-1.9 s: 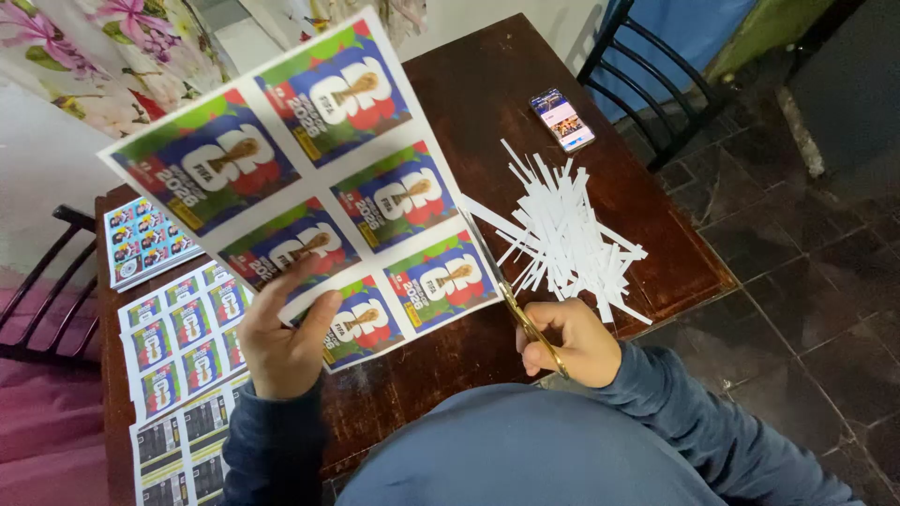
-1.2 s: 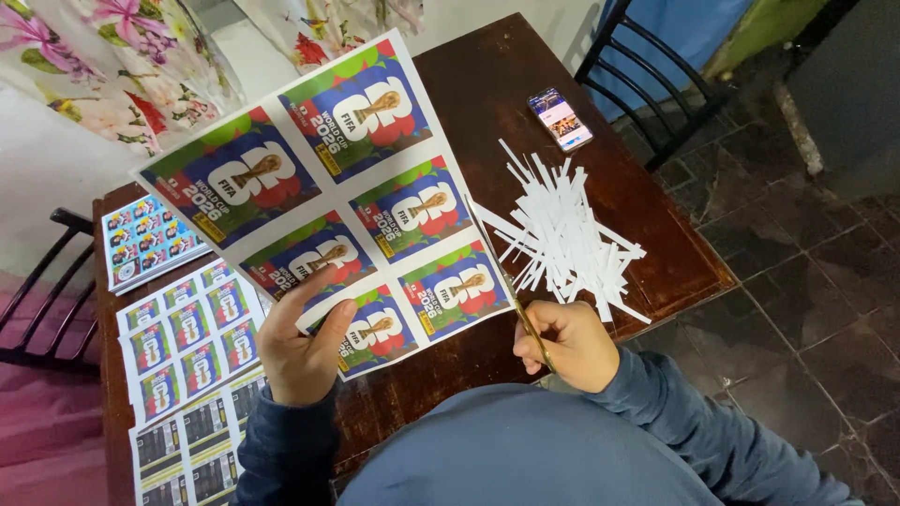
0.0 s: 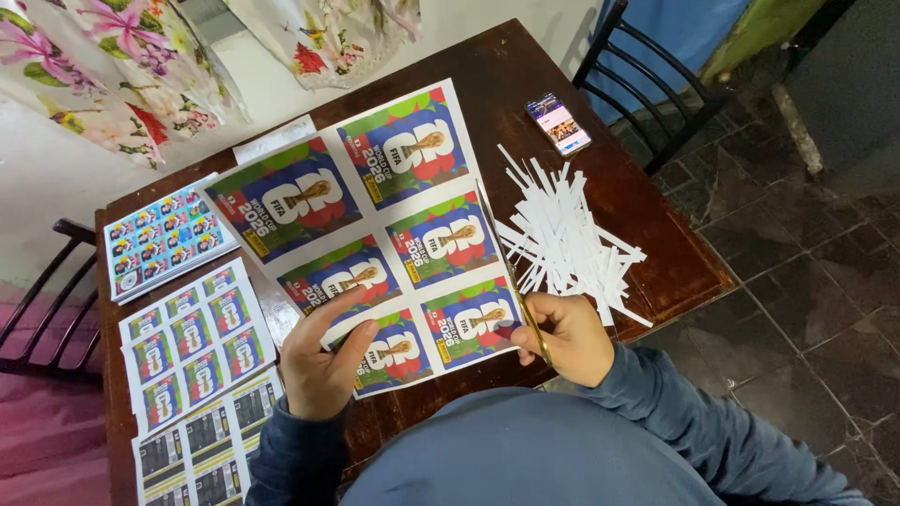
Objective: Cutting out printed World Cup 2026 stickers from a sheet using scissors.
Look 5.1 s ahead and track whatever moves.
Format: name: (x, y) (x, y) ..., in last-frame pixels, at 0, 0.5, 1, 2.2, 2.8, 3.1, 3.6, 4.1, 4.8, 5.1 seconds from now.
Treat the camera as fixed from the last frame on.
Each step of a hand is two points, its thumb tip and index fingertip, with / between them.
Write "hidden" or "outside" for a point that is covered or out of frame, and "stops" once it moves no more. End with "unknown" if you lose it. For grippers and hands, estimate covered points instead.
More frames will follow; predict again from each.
gold-handled scissors: (522, 299) (522, 301) (529, 300) (533, 288) (534, 289) (535, 287) (541, 282) (560, 280) (569, 247) (543, 256)
World Cup sticker sheet: (374, 236) (374, 235) (393, 255) (415, 269) (416, 270) (420, 271) (435, 282) (459, 274) (456, 256) (372, 243)
left hand: (372, 327)/(360, 293) (374, 329)/(363, 295) (386, 338)/(376, 305) (396, 343)/(390, 311) (396, 343)/(393, 311) (398, 342)/(395, 311) (408, 345)/(406, 313) (430, 333)/(429, 302) (433, 310)/(429, 281) (363, 312)/(351, 282)
right hand: (514, 333)/(514, 332) (513, 333)/(518, 337) (515, 332)/(518, 333) (520, 318)/(524, 319) (518, 318)/(525, 318) (519, 316)/(529, 320) (527, 307)/(530, 312) (544, 303)/(551, 312) (558, 285)/(557, 294) (542, 301)/(544, 309)

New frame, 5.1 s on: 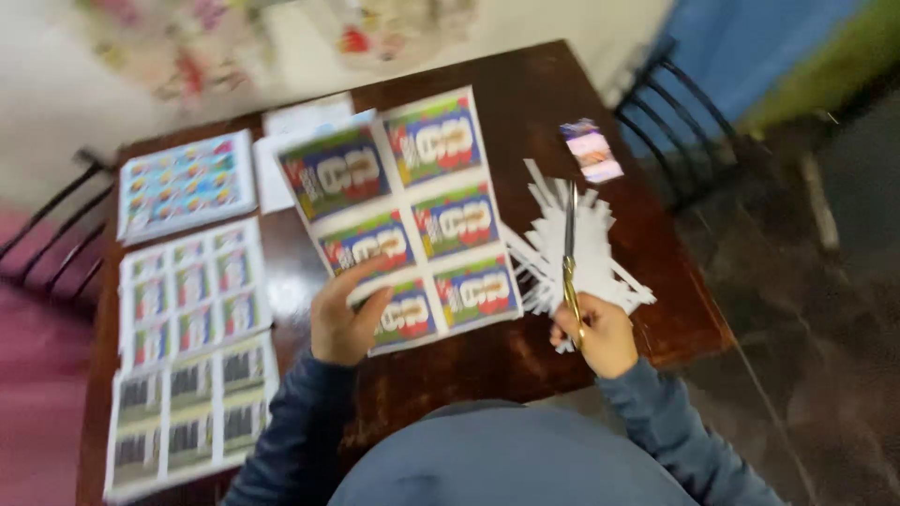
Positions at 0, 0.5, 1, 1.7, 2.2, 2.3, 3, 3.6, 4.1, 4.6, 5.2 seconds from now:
gold-handled scissors: (568, 270) (471, 331) (407, 324) (408, 327) (409, 327) (410, 327) (418, 321) (426, 310) (420, 312) (407, 316) (422, 320)
World Cup sticker sheet: (408, 225) (266, 179) (280, 180) (292, 183) (294, 181) (294, 181) (285, 178) (281, 174) (273, 172) (297, 199) (320, 216)
left hand: (386, 291)/(380, 259) (293, 264)/(250, 223) (297, 267)/(253, 216) (308, 269)/(267, 219) (310, 270)/(268, 218) (310, 270)/(268, 218) (305, 273)/(262, 229) (304, 267)/(259, 225) (297, 271)/(250, 226) (313, 298)/(276, 249) (332, 309)/(299, 265)
right hand: (560, 314)/(559, 322) (490, 382)/(497, 371) (433, 376)/(424, 377) (438, 380)/(427, 381) (441, 381)/(425, 379) (443, 380)/(425, 377) (436, 390)/(445, 384) (440, 377)/(452, 375) (433, 380)/(450, 376) (429, 377)/(432, 377) (425, 373)/(439, 371)

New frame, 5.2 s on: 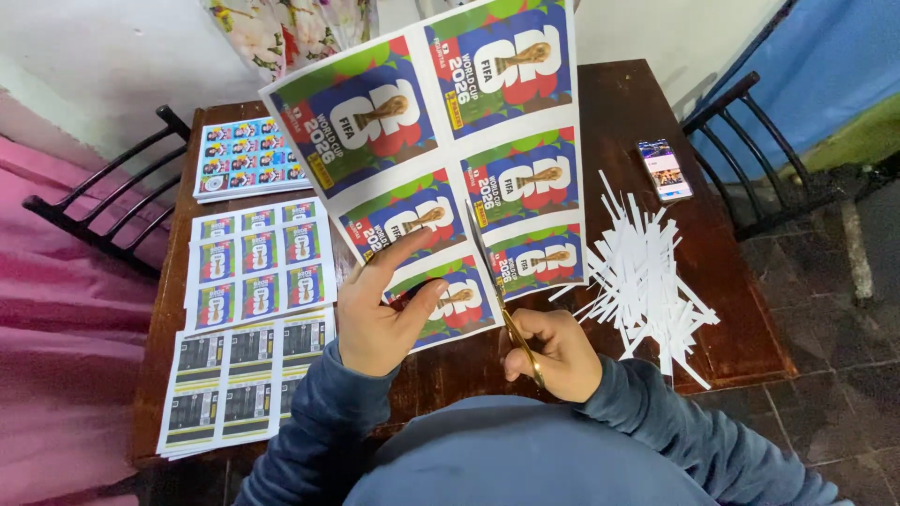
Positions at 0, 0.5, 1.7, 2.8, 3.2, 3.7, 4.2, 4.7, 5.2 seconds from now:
World Cup sticker sheet: (449, 190) (445, 186) (448, 228) (462, 248) (462, 247) (453, 257) (461, 296) stops
left hand: (440, 281)/(423, 233) (441, 281)/(420, 236) (412, 265)/(390, 212) (437, 290)/(416, 237) (436, 291)/(415, 237) (434, 295)/(415, 240) (446, 320)/(436, 260) stops
right hand: (506, 359)/(512, 361) (499, 359)/(511, 359) (511, 370)/(504, 365) (502, 377)/(517, 364) (499, 376)/(514, 363) (495, 373)/(509, 362) (512, 365)/(481, 323) (497, 360)/(496, 337) (498, 362)/(501, 342)

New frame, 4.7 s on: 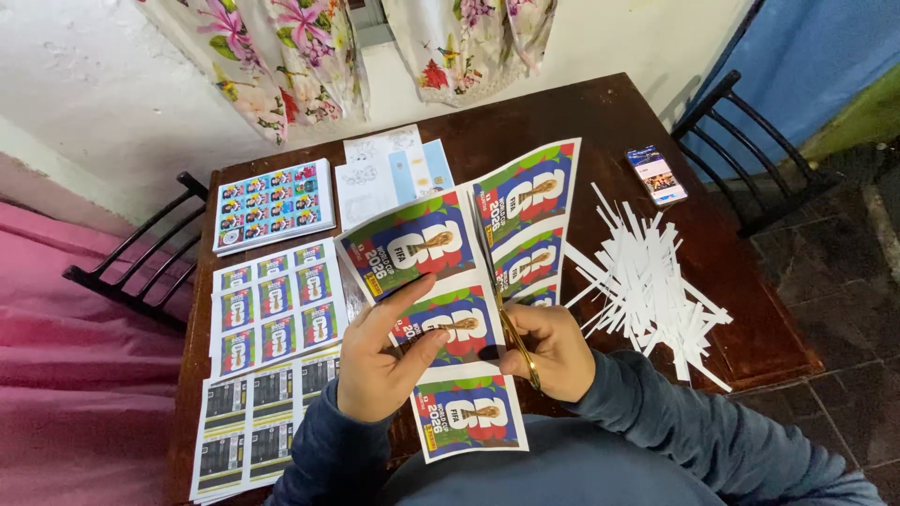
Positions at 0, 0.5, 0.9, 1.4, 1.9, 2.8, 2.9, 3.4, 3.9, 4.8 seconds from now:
gold-handled scissors: (502, 312) (503, 312) (504, 314) (493, 315) (495, 348) (548, 215) (557, 234) (549, 309) stops
World Cup sticker sheet: (450, 312) (449, 312) (445, 316) (446, 320) (418, 354) (491, 219) (479, 205) (442, 162) stops
strip of three World Cup stickers: hidden hidden hidden (502, 262) (495, 329) (527, 300) stops
left hand: (444, 333)/(426, 279) (446, 333)/(428, 279) (447, 334)/(430, 280) (444, 327)/(435, 278) (417, 359)/(406, 322) (502, 288)/(494, 246) (498, 271)/(485, 227) (474, 233)/(450, 183) stops
right hand: (496, 366)/(495, 346) (497, 369)/(501, 350) (494, 369)/(504, 354) (483, 336)/(491, 346) (481, 348)/(489, 358) (528, 267)/(536, 271) (548, 289)/(554, 295) (563, 377)/(565, 375) (580, 373)/(564, 381) (573, 378)/(567, 383)

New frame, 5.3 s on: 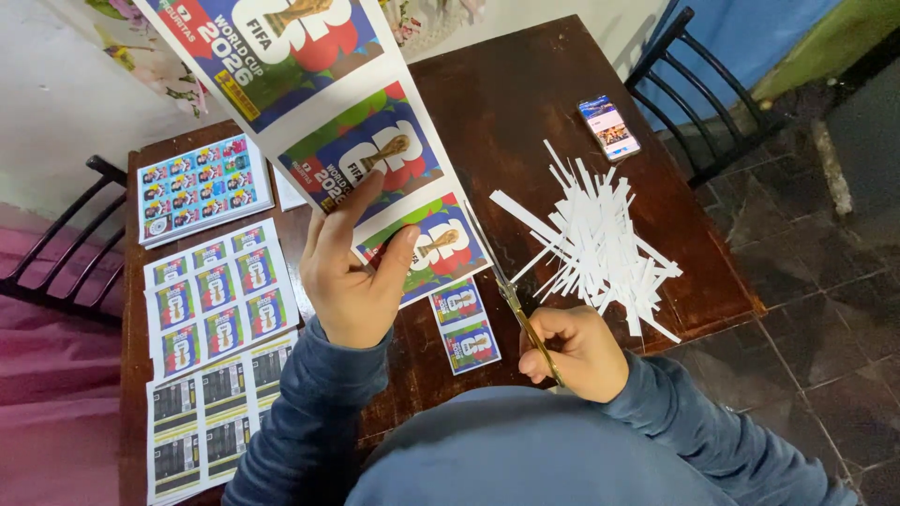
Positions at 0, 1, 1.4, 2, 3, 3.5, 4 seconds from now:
World Cup sticker sheet: (359, 145) (396, 173) (395, 185) (391, 191) (426, 228) stops
left hand: (413, 229)/(373, 177) (433, 259)/(406, 206) (435, 269)/(407, 216) (433, 271)/(403, 218) (453, 306)/(433, 245) (452, 307)/(430, 247) (459, 317)/(426, 247)
right hand: (519, 363)/(534, 362) (526, 360)/(518, 362) (514, 362)/(519, 359) (506, 360)/(521, 360) (516, 351)/(490, 329) (504, 349)/(486, 327) (497, 345)/(494, 329)

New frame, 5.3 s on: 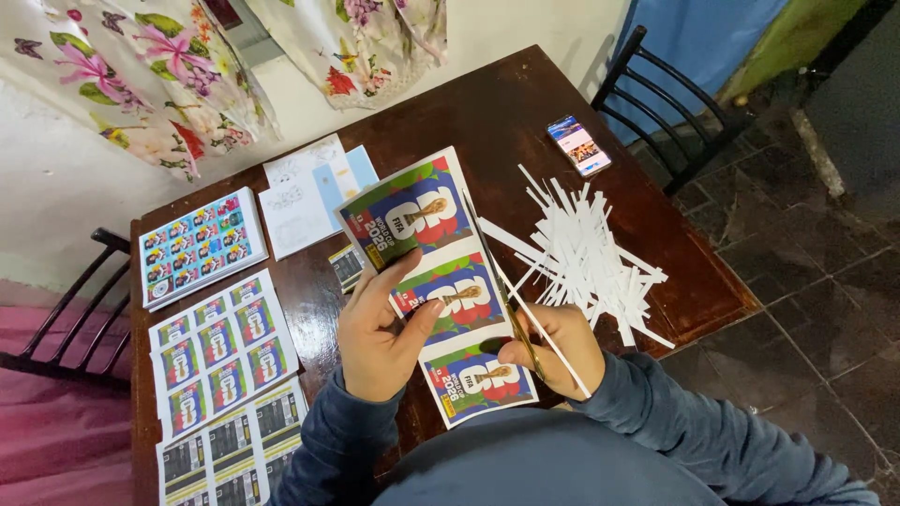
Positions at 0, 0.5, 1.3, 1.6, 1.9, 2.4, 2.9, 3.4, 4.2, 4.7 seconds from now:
gold-handled scissors: (515, 320) (522, 316) (547, 311) (561, 298) (570, 284) (574, 265) (582, 324) (536, 326) (541, 347) (542, 349)
World Cup sticker sheet: (443, 292) (452, 293) (492, 294) (512, 287) (529, 270) (464, 278) (320, 342) (323, 373) (338, 379) (346, 386)
thin white paper offcut: (532, 316) (536, 312) (568, 326) (575, 302) (577, 279) (619, 215) stops
left hand: (437, 303)/(419, 256) (445, 306)/(432, 256) (483, 304)/(478, 256) (504, 294)/(501, 245) (521, 272)/(519, 228) (461, 282)/(448, 246) (317, 350)/(290, 324) (334, 391)/(304, 389) (360, 408)/(353, 399) (359, 402)/(356, 389)
right hand: (499, 353)/(503, 344) (508, 350)/(504, 340) (527, 336)/(529, 327) (545, 323)/(538, 312) (553, 295)/(548, 293) (579, 262)/(573, 290) (601, 344)/(590, 374) (559, 352)/(558, 365) (560, 398)/(562, 395) (562, 399)/(565, 394)

